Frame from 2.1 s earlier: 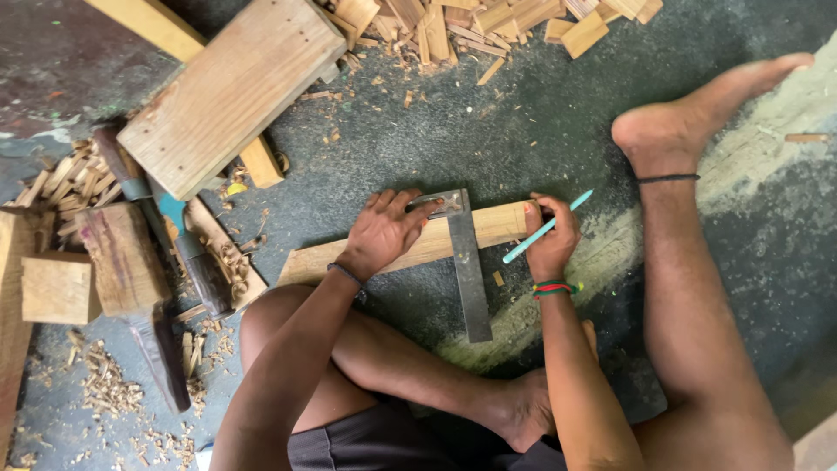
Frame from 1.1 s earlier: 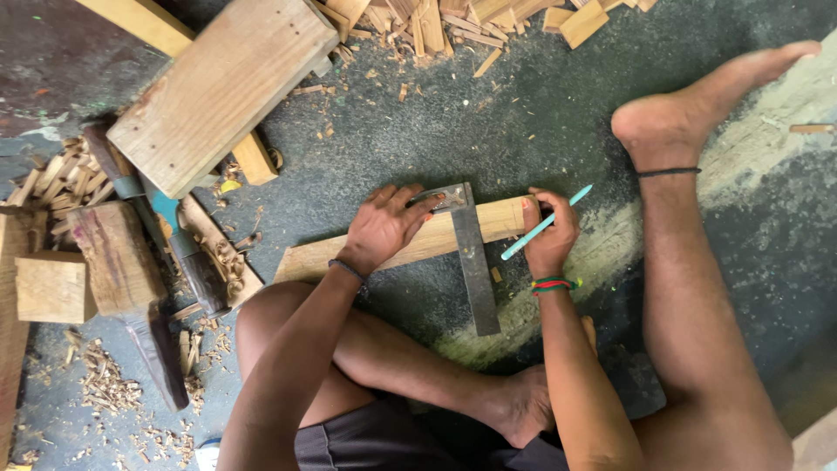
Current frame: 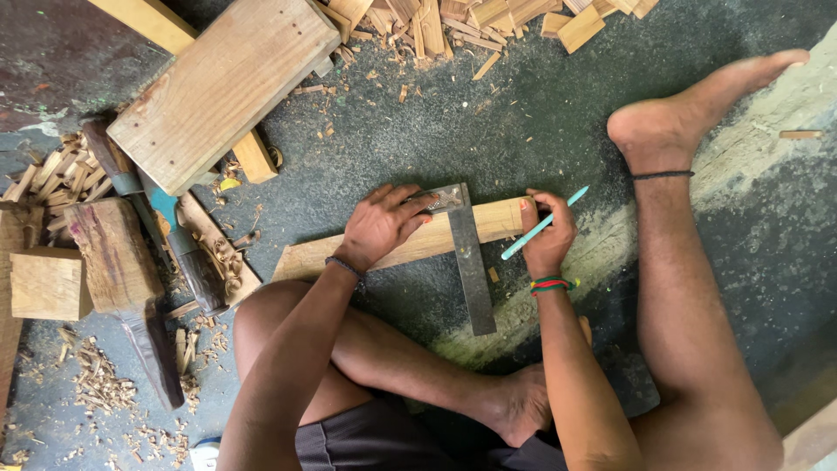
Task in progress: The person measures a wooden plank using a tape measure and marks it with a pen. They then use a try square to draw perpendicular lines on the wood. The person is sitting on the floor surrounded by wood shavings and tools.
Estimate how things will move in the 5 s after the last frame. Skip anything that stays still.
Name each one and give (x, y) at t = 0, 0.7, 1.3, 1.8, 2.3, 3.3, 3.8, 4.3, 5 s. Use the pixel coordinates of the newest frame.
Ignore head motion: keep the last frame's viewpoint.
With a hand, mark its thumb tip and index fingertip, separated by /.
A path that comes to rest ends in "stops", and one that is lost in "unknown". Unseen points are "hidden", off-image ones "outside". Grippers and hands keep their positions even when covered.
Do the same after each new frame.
turquoise pen: (544, 224) (547, 224) (546, 224) (561, 224) (580, 256) (536, 269) (530, 269) stops
right hand: (526, 200)/(535, 196) (527, 200)/(538, 197) (529, 200)/(537, 195) (545, 198)/(562, 185) (565, 225)/(541, 216) (508, 244)/(512, 231) (503, 245)/(505, 234) stops

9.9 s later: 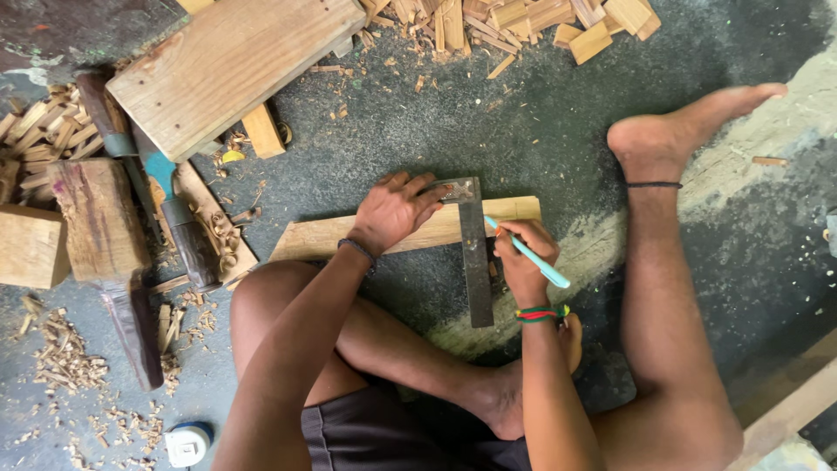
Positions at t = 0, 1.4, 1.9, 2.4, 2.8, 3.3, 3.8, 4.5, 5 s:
turquoise pen: (527, 251) (555, 267) (548, 249) (524, 236) (518, 230) (518, 229) (518, 228) (533, 227) (531, 258)
right hand: (502, 230)/(503, 221) (536, 237)/(536, 225) (535, 221)/(537, 206) (513, 206)/(515, 193) (506, 201)/(510, 189) (506, 201)/(508, 189) (504, 201)/(508, 188) (513, 202)/(515, 187) (510, 231)/(508, 219)

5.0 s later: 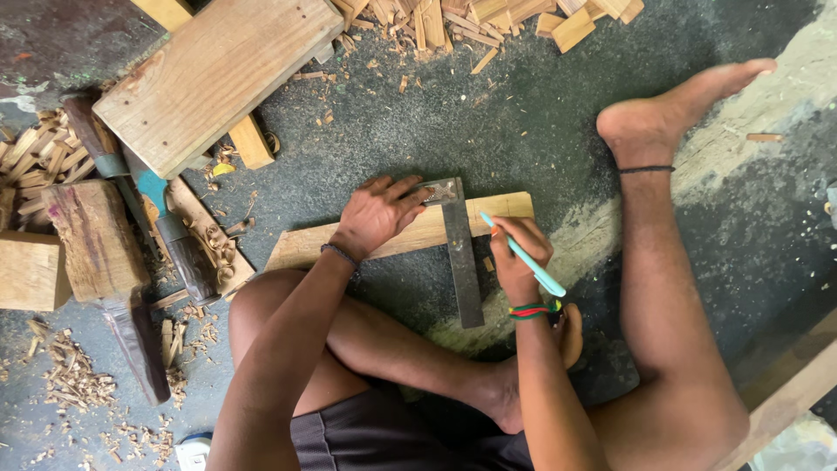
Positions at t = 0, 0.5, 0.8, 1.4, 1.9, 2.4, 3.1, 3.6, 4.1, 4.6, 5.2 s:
metal try square: (458, 230) (458, 230) (458, 230) (458, 229) (458, 228) (455, 227) (456, 225) (456, 226) (398, 200) (328, 209) (326, 207)
turquoise pen: (523, 254) (510, 258) (507, 258) (513, 264) (504, 254) (499, 256) (500, 252) (558, 270) (629, 288) (579, 314) (428, 249)
wooden plank with an angled end: (402, 229) (402, 229) (402, 229) (402, 229) (402, 229) (402, 229) (402, 229) (402, 229) (402, 229) (402, 229) (415, 241)
left hand: (420, 209)/(427, 190) (421, 210)/(426, 190) (420, 209)/(426, 189) (421, 208)/(428, 189) (420, 208)/(425, 189) (418, 205)/(425, 186) (418, 205)/(426, 185) (418, 204)/(417, 186) (328, 173)/(307, 178) (257, 219)/(259, 212) (256, 224)/(263, 217)
right hand: (501, 228)/(498, 216) (486, 232)/(486, 220) (483, 233)/(483, 222) (487, 242)/(486, 232) (480, 231)/(482, 220) (478, 231)/(479, 221) (475, 227)/(478, 217) (531, 239)/(535, 227) (632, 255)/(618, 242) (560, 299)/(593, 273) (417, 269)/(428, 215)

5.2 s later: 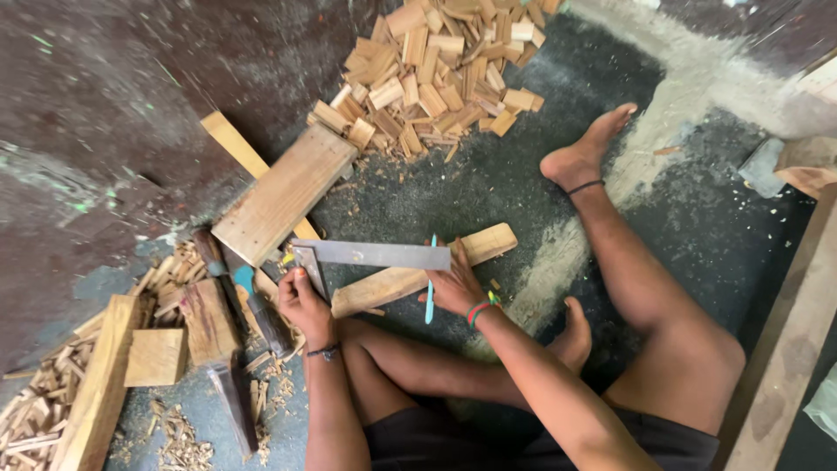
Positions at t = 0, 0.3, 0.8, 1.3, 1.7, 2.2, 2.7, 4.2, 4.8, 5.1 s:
metal try square: (348, 254) (378, 251) (403, 268) (408, 270) (412, 274) (413, 274) (401, 265) (422, 247) stops
turquoise pen: (430, 279) (459, 264) (488, 236) (554, 291) (564, 329) (555, 320) (545, 304) (483, 245) (491, 251) (490, 250)
wooden plank with an angled end: (418, 273) (432, 268) (468, 236) stops
left hand: (300, 270)/(304, 267) (324, 256)/(325, 256) (362, 261)/(355, 256) (366, 258)/(359, 253) (371, 259)/(363, 257) (373, 259)/(366, 256) (367, 238)/(361, 236) (388, 223)/(396, 214) stops
right hand: (425, 298)/(425, 251) (451, 269)/(440, 244) (480, 252)/(469, 215) (539, 267)/(540, 256) (545, 300)/(539, 295) (540, 294)/(536, 292) (531, 280)/(526, 278) (464, 246)/(471, 217) (475, 253)/(475, 227) (476, 251)/(475, 227)

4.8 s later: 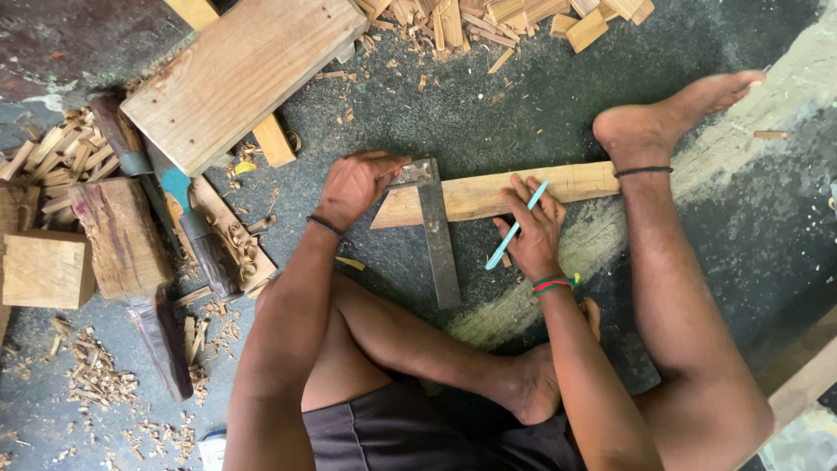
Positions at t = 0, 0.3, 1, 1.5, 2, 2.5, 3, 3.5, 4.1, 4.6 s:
turquoise pen: (517, 225) (516, 223) (517, 224) (516, 223) (519, 223) (522, 224) (522, 219) (524, 216) (528, 232) (508, 240)
left hand: (394, 168)/(407, 162) (395, 166)/(409, 157) (376, 160)/(396, 151) (396, 169)/(418, 153) (418, 181)/(422, 161) (411, 180)/(419, 161) (421, 201)/(424, 166) (421, 223)/(427, 170) stops
right hand: (495, 221)/(504, 191) (497, 219)/(504, 191) (495, 217)/(504, 188) (495, 217)/(505, 189) (495, 215)/(508, 188) (500, 211)/(514, 184) (500, 208)/(516, 180) (501, 204)/(519, 176) (528, 218)/(505, 188) (485, 221)/(480, 210)

